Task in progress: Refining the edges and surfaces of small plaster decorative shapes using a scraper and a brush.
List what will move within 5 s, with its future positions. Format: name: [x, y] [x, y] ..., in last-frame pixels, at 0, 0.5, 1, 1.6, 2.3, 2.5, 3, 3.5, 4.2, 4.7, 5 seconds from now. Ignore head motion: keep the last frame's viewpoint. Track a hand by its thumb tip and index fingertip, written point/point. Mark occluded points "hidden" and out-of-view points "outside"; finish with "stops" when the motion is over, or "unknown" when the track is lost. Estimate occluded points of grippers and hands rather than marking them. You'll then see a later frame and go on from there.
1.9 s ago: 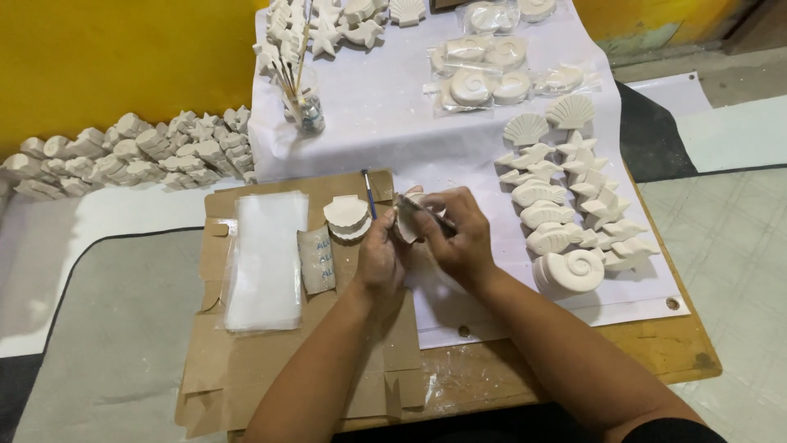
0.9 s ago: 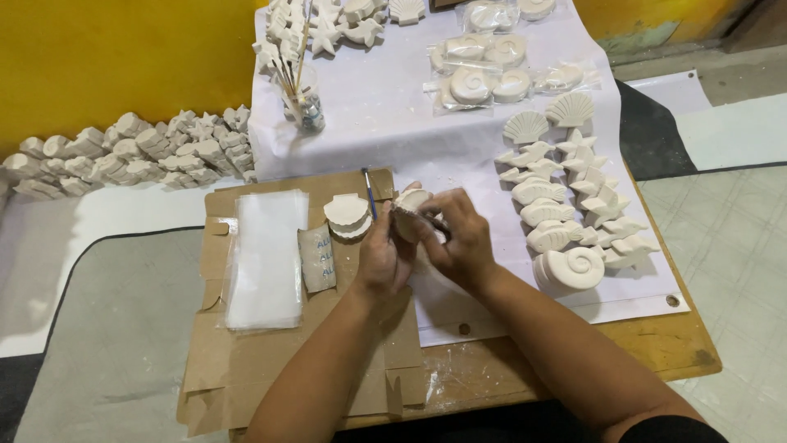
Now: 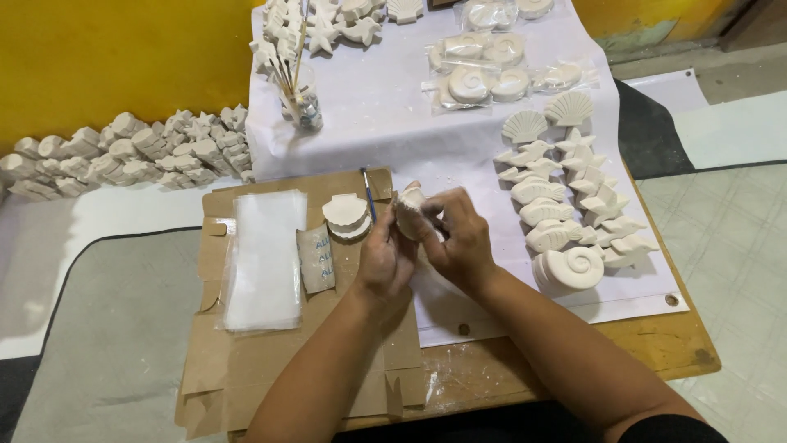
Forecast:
left hand: [387, 204]/[416, 185] [391, 207]/[417, 186] [390, 209]/[418, 184] [395, 211]/[414, 185] [396, 212]/[403, 183] [387, 207]/[408, 183] [389, 212]/[417, 189] [391, 213]/[414, 184] [396, 220]/[415, 186] [395, 220]/[413, 185] [396, 213]/[416, 184]
right hand: [413, 214]/[426, 211] [424, 205]/[432, 207] [415, 212]/[425, 211] [427, 200]/[438, 203] [424, 205]/[436, 208] [412, 218]/[425, 219] [415, 214]/[429, 218] [412, 217]/[426, 219] [412, 218]/[427, 221] [424, 205]/[437, 209] [426, 201]/[441, 207]

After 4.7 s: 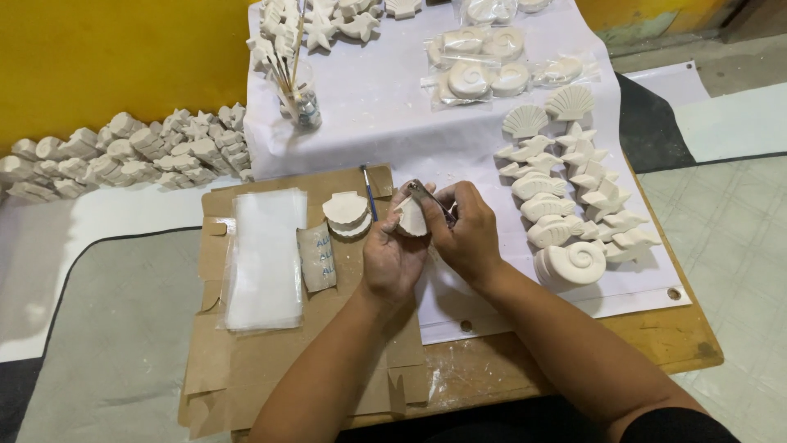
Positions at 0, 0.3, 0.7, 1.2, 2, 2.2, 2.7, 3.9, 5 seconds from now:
metal scraper: [432, 202] [432, 202] [432, 201] [421, 215] [418, 224] [422, 220] [414, 233] [420, 223] [435, 201]
right hand: [424, 202]/[437, 206] [426, 198]/[441, 204] [426, 200]/[438, 206] [412, 211]/[428, 215] [408, 225]/[420, 223] [413, 217]/[426, 218] [405, 234]/[417, 232] [410, 221]/[426, 220] [430, 198]/[441, 206]

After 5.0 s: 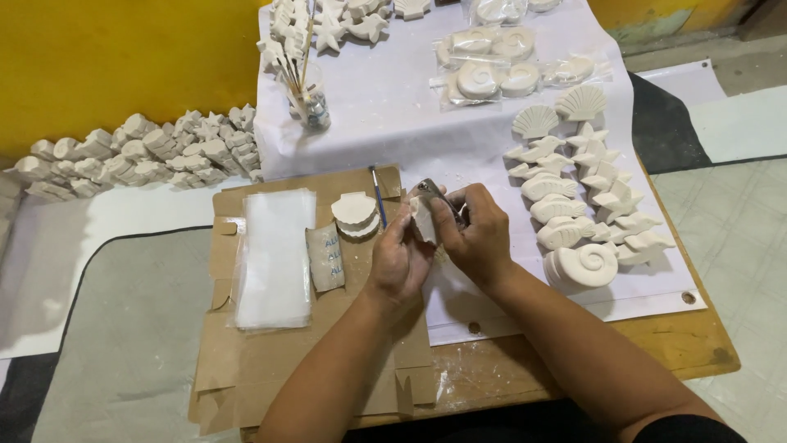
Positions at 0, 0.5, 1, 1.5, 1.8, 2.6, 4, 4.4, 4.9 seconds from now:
metal scraper: [443, 203] [425, 220] [442, 204] [427, 221] [431, 217] [426, 223] [420, 229] [424, 221] [440, 205]
left hand: [404, 210]/[427, 184] [393, 209]/[429, 186] [398, 210]/[426, 189] [401, 210]/[427, 184] [394, 210]/[426, 185] [396, 207]/[426, 186] [396, 211]/[422, 185] [384, 207]/[420, 183] [398, 210]/[422, 183]
right hand: [438, 199]/[449, 208] [418, 219]/[435, 221] [436, 202]/[449, 211] [414, 220]/[434, 226] [419, 219]/[436, 225] [416, 222]/[434, 229] [410, 229]/[429, 231] [414, 222]/[434, 226] [432, 205]/[448, 212]

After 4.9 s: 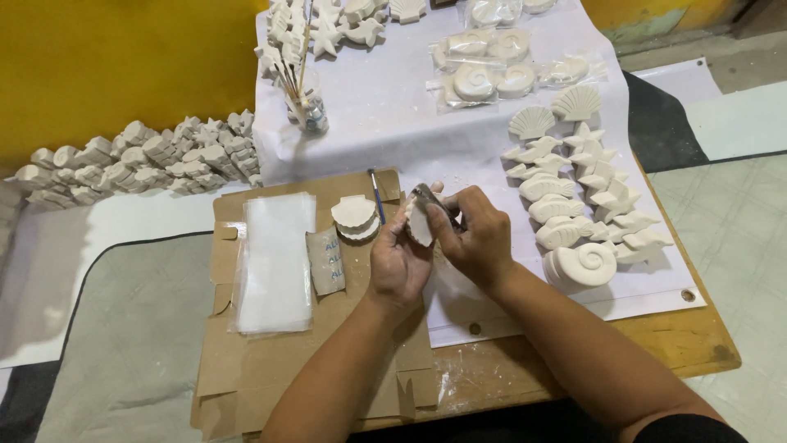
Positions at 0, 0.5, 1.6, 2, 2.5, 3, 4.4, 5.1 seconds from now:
white plaster scallop shell: [421, 221] [422, 215] [420, 216] [409, 214] [339, 204] [354, 207] [410, 220] [411, 222]
metal scraper: [438, 207] [425, 221] [424, 219] [451, 186] [449, 204] stops
thin blue paintbrush: [378, 198] [378, 198] [378, 198] [378, 198] [379, 226] [418, 168] [484, 233] [494, 233]
left hand: [398, 212]/[421, 185] [400, 212]/[417, 186] [395, 211]/[425, 187] [381, 206]/[404, 179] [305, 198]/[330, 172] [327, 202]/[346, 172] [393, 205]/[416, 181] [393, 203]/[419, 184]
right hand: [431, 206]/[447, 214] [412, 224]/[431, 224] [416, 222]/[432, 224] [450, 183]/[463, 192] [392, 253]/[394, 241] [439, 207]/[441, 209] [435, 214]/[431, 220] [443, 207]/[439, 223]

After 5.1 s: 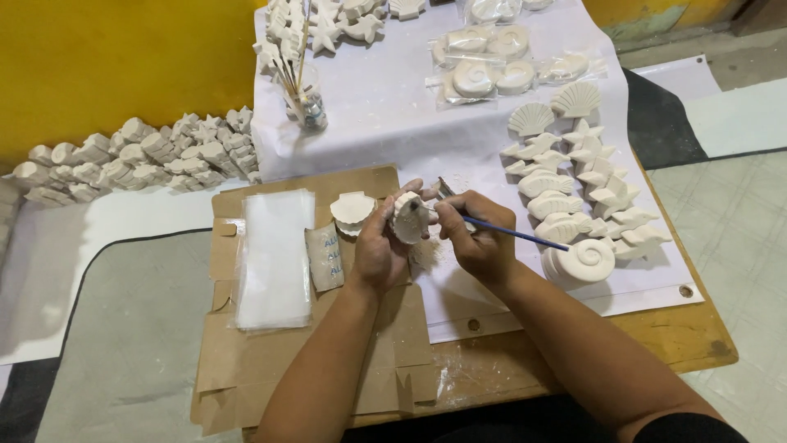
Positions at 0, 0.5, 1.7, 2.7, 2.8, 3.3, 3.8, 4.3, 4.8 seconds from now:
white plaster scallop shell: [409, 218] [417, 210] [429, 212] stops
thin blue paintbrush: [492, 226] [516, 205] [520, 202] [532, 203] [528, 205] [521, 206] [514, 222] [505, 230] [506, 222]
left hand: [391, 199]/[417, 180] [404, 208]/[421, 183] [420, 217]/[439, 193] [408, 213]/[434, 193] [409, 214]/[438, 196] [409, 211]/[437, 193] [403, 210]/[429, 187] [399, 210]/[426, 185] [405, 210]/[428, 184]
right hand: [441, 202]/[437, 218] [471, 193]/[453, 208] [478, 199]/[452, 218] [491, 196]/[465, 216] [487, 198]/[460, 215] [477, 204]/[451, 226] [467, 215]/[444, 229] [456, 217]/[438, 225] [463, 214]/[445, 229]

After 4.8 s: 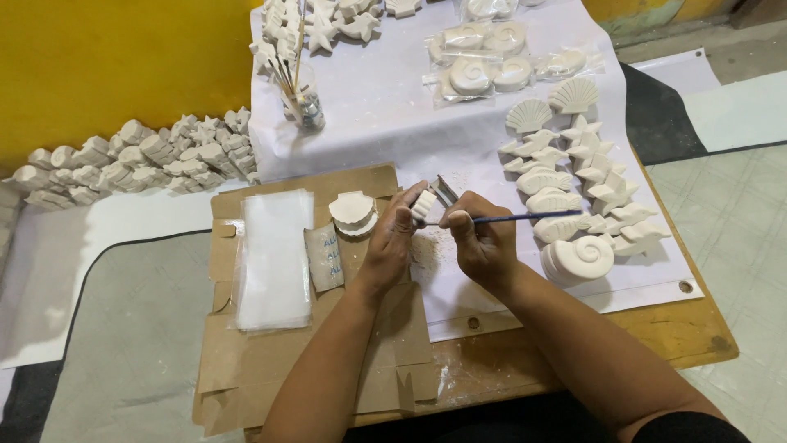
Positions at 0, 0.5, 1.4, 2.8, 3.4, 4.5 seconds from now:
white plaster scallop shell: [427, 208] [418, 206] [411, 205] [408, 205] stops
thin blue paintbrush: [502, 218] [507, 216] [492, 232] [493, 227] [497, 212] [497, 219]
left hand: [403, 207]/[425, 181] [398, 206]/[420, 181] [395, 202]/[408, 184] [384, 197]/[399, 182] [374, 195]/[395, 180] [385, 196]/[397, 179]
right hand: [461, 211]/[443, 226] [466, 208]/[446, 227] [448, 220]/[437, 229] [447, 208]/[434, 213] [450, 204]/[437, 214] [442, 199]/[435, 209]

